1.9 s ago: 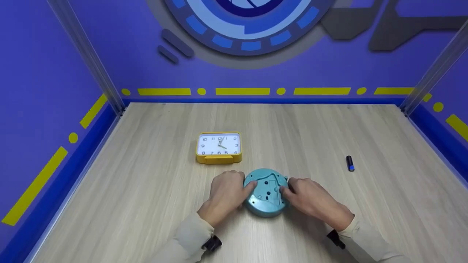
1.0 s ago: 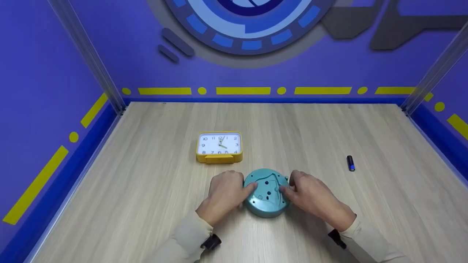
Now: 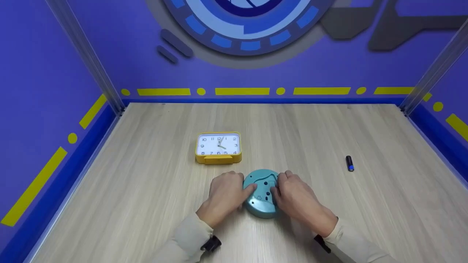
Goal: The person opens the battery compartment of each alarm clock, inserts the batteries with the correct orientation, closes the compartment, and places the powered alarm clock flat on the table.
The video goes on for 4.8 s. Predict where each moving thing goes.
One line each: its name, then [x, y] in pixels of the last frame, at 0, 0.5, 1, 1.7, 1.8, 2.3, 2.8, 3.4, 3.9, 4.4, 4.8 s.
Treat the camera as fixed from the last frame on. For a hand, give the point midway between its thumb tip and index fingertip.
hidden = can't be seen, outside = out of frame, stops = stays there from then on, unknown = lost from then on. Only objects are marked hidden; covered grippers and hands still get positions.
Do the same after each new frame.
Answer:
teal battery cover: hidden hidden hidden hidden hidden [273, 192] [275, 191] [276, 190] [279, 187] [287, 179] [294, 177]
right hand: [279, 190] [279, 188] [279, 188] [278, 189] [278, 189] [278, 188] [279, 188] [280, 188] [282, 186] [290, 180] [298, 179]

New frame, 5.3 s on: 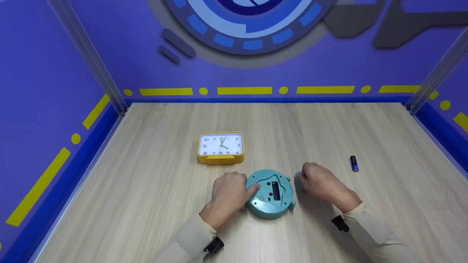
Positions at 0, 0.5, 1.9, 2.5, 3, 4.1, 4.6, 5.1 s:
black and blue battery: [354, 163] [354, 163] hidden [352, 158] [350, 160] [336, 162] [327, 163] [314, 167]
right hand: [302, 181] [305, 182] [358, 158] [359, 164] [356, 166] [341, 166] [329, 163] [317, 166]

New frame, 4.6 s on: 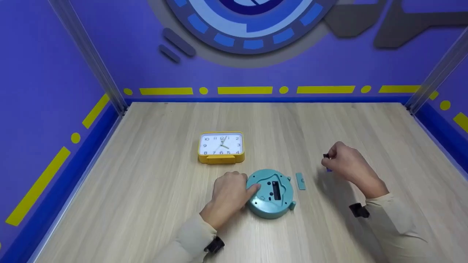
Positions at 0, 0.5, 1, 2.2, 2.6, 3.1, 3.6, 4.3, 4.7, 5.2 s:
black and blue battery: [328, 162] [315, 166] [303, 170] [276, 190] stops
right hand: [330, 163] [317, 165] [305, 169] [279, 187] [278, 188] [278, 187] [279, 186] [278, 185] stops

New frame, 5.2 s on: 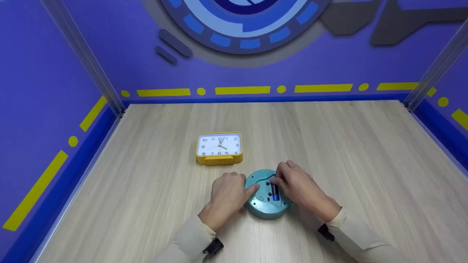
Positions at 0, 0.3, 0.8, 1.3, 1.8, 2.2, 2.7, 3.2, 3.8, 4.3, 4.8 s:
right hand: [276, 183] [278, 182] [277, 182] [277, 182] [277, 181] [279, 182] [298, 174] [302, 184] [307, 183] stops

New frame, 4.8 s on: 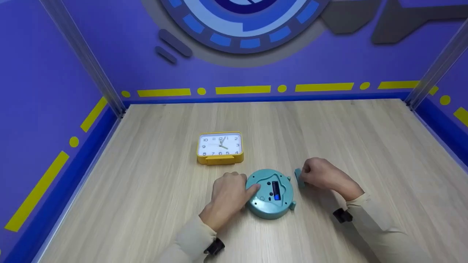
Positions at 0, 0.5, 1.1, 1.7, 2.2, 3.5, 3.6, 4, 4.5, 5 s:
teal battery cover: [299, 178] [298, 179] [297, 180] [299, 179] [296, 173] [277, 189] stops
right hand: [307, 180] [303, 181] [306, 183] [307, 181] [304, 176] [285, 190] [285, 190] [287, 190] [285, 191] [283, 191]

